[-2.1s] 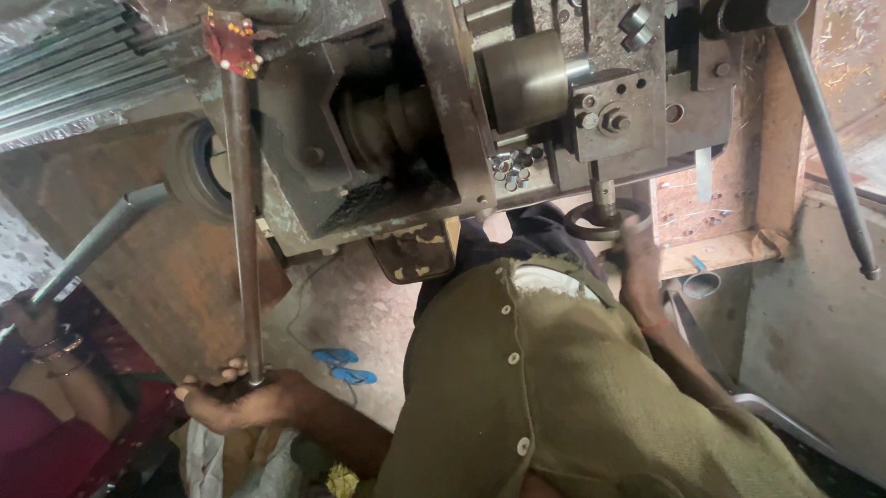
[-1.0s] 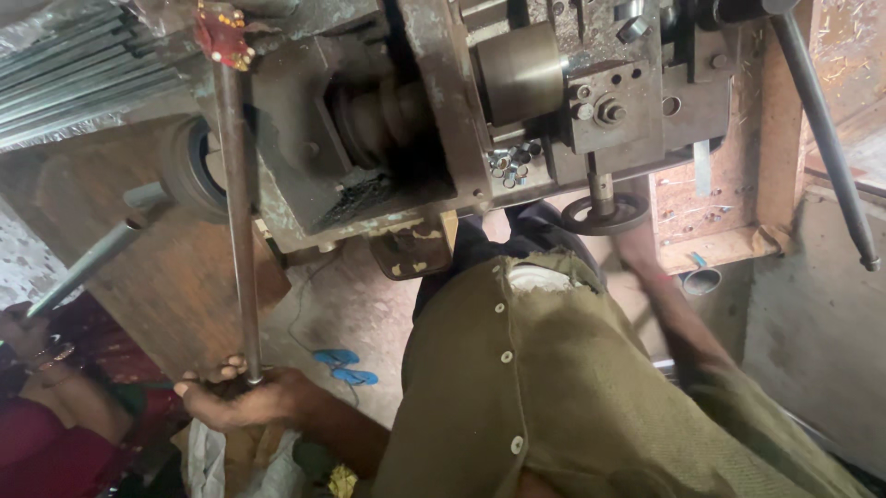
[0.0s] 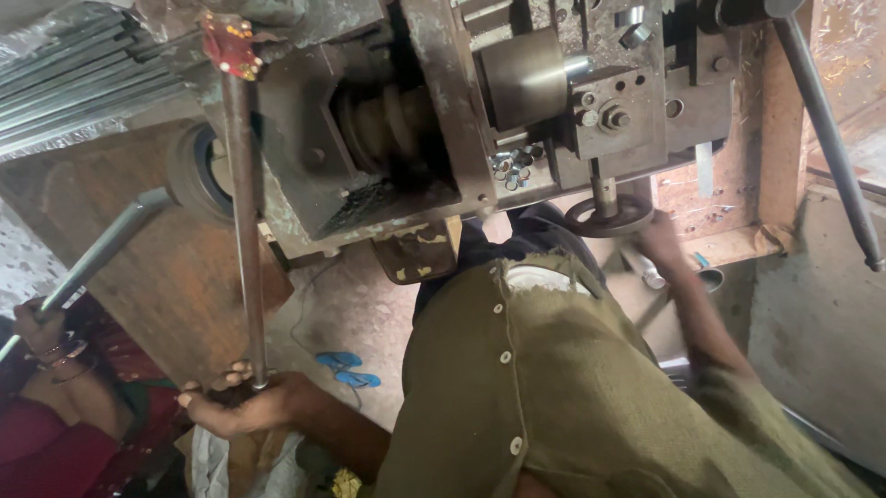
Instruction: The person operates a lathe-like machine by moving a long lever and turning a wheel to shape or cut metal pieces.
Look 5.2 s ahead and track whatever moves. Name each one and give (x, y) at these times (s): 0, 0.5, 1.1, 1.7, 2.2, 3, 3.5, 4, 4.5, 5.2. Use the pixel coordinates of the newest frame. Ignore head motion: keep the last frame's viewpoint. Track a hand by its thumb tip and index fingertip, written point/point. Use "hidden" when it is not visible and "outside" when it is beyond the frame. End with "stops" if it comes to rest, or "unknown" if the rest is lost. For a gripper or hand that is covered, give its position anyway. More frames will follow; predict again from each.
left hand: (210, 391)/(190, 387) (201, 398)/(195, 383) (201, 403)/(194, 384) (205, 396)/(195, 385) (226, 377)/(188, 396) (192, 404)/(196, 379) (203, 405)/(198, 382) (234, 379)/(197, 392) (213, 398)/(217, 389) (226, 385)/(193, 392)
right hand: (615, 217)/(609, 215) (664, 205)/(624, 204) (669, 203)/(635, 240) (616, 239)/(607, 249) (574, 239)/(579, 231) (670, 205)/(629, 206) (673, 201)/(637, 228) (632, 223)/(625, 223) (587, 228)/(586, 215) (634, 212)/(616, 213)

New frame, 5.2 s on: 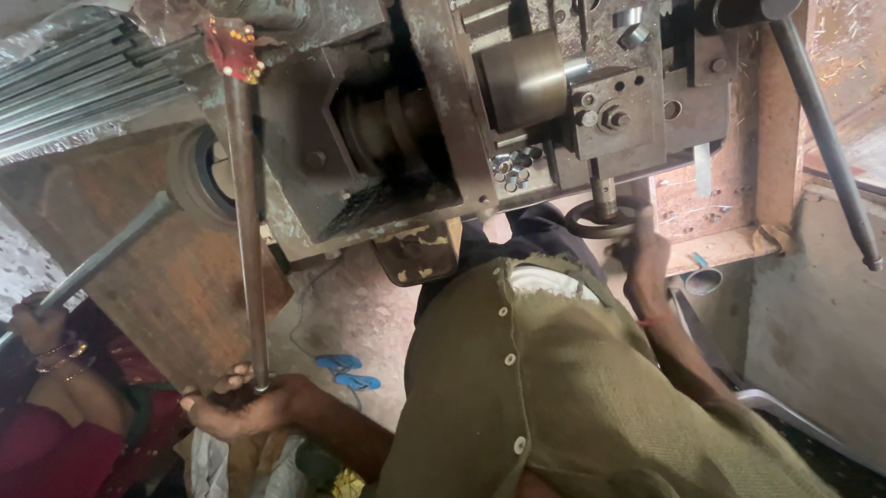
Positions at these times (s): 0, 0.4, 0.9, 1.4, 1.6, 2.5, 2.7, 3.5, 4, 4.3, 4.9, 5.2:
left hand: (229, 387)/(197, 394) (211, 399)/(188, 389) (223, 391)/(201, 387) (243, 376)/(203, 403) (249, 371)/(210, 400) (237, 372)/(199, 399) (232, 374)/(191, 395) (232, 376)/(195, 397) (240, 373)/(200, 395) (230, 377)/(193, 392) (233, 380)/(198, 398) (211, 407)/(196, 387)
right hand: (633, 214)/(616, 214) (680, 200)/(634, 220) (569, 235)/(569, 230) (578, 236)/(565, 235) (593, 226)/(590, 220) (666, 211)/(625, 212) (674, 205)/(631, 230) (621, 221)/(619, 222) (582, 226)/(588, 220) (619, 241)/(608, 237) (664, 206)/(626, 211) (678, 202)/(637, 237)

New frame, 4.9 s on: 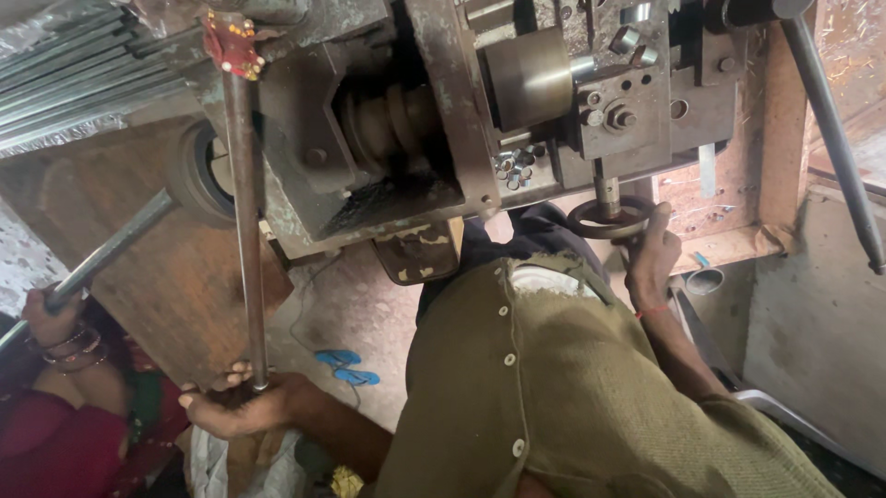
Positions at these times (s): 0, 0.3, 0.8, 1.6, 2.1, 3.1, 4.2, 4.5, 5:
left hand: (230, 379)/(194, 397) (208, 405)/(193, 385) (232, 371)/(193, 396) (227, 376)/(190, 393) (227, 377)/(190, 394) (228, 379)/(190, 397) (225, 381)/(197, 393) (211, 406)/(191, 386) (227, 378)/(198, 390)
right hand: (667, 204)/(627, 209) (680, 199)/(638, 235) (569, 221)/(572, 214) (573, 240)/(576, 234) (618, 225)/(599, 250) (571, 227)/(576, 219) (613, 226)/(614, 217) (625, 220)/(605, 228) (680, 200)/(639, 226)

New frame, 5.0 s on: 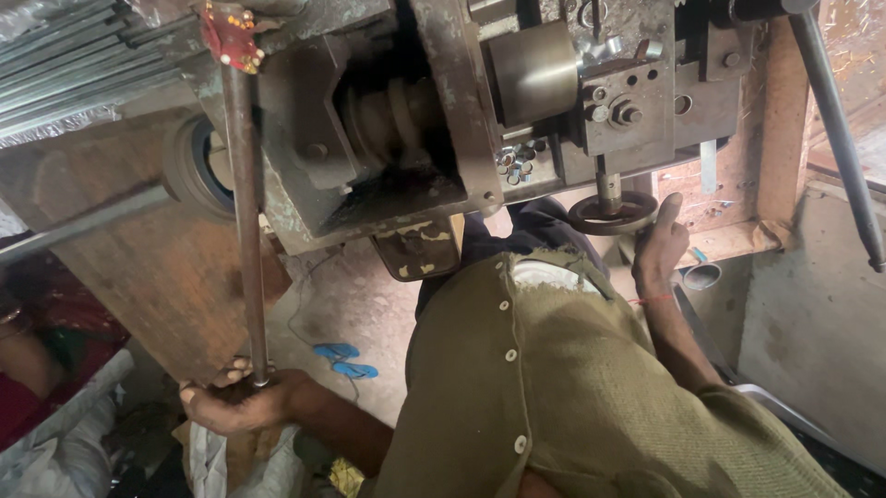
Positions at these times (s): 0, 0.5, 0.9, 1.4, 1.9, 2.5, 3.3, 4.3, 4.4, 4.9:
left hand: (223, 375)/(193, 388) (229, 366)/(193, 396) (237, 377)/(197, 401) (205, 397)/(187, 384) (224, 369)/(184, 395) (228, 367)/(189, 395) (229, 377)/(192, 397) (217, 366)/(182, 389) (223, 366)/(188, 391) (229, 364)/(190, 392)
right hand: (679, 197)/(637, 222) (576, 224)/(581, 217) (583, 227)/(587, 224) (611, 235)/(604, 225) (641, 206)/(615, 208) (673, 195)/(633, 223) (573, 223)/(575, 216) (656, 203)/(620, 215) (666, 202)/(625, 203) (666, 197)/(631, 216)

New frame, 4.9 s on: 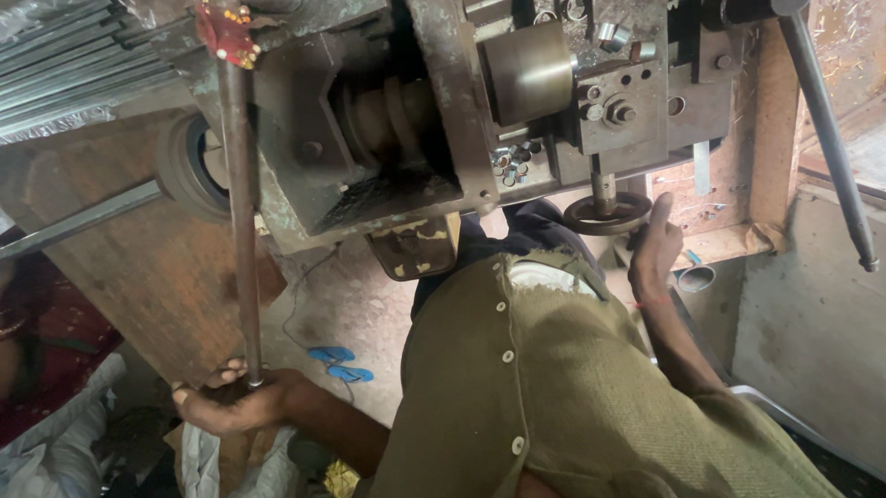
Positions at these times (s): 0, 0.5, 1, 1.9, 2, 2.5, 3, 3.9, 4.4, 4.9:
right hand: (664, 198)/(630, 217) (617, 230)/(615, 236) (583, 229)/(581, 226) (666, 202)/(624, 204) (670, 200)/(626, 212) (581, 224)/(580, 238) (573, 240)/(578, 242) (608, 227)/(597, 236) (676, 203)/(634, 232) (606, 221)/(592, 227)

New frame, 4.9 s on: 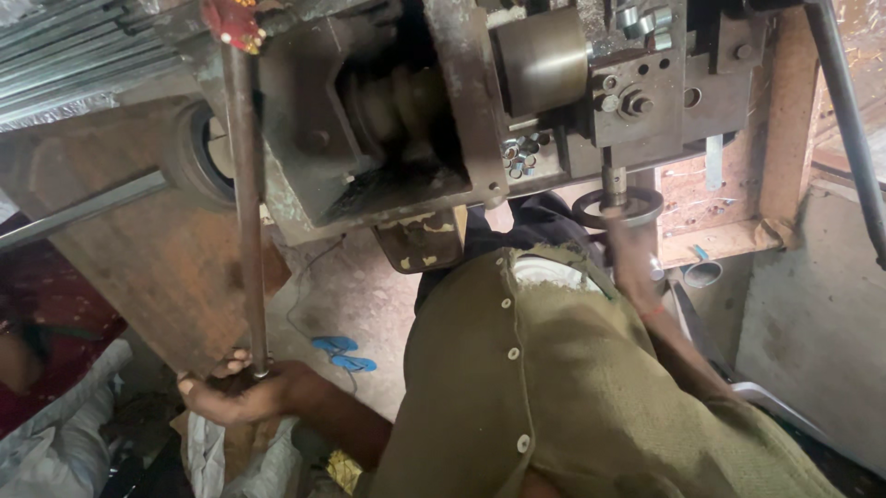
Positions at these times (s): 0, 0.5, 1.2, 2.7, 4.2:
left hand: (226, 358)/(190, 384) (203, 388)/(183, 376) (220, 363)/(186, 389) stops
right hand: (611, 210)/(597, 216) (586, 234)/(581, 231) (598, 216)/(604, 199) (619, 235)/(609, 235) (681, 191)/(634, 210)

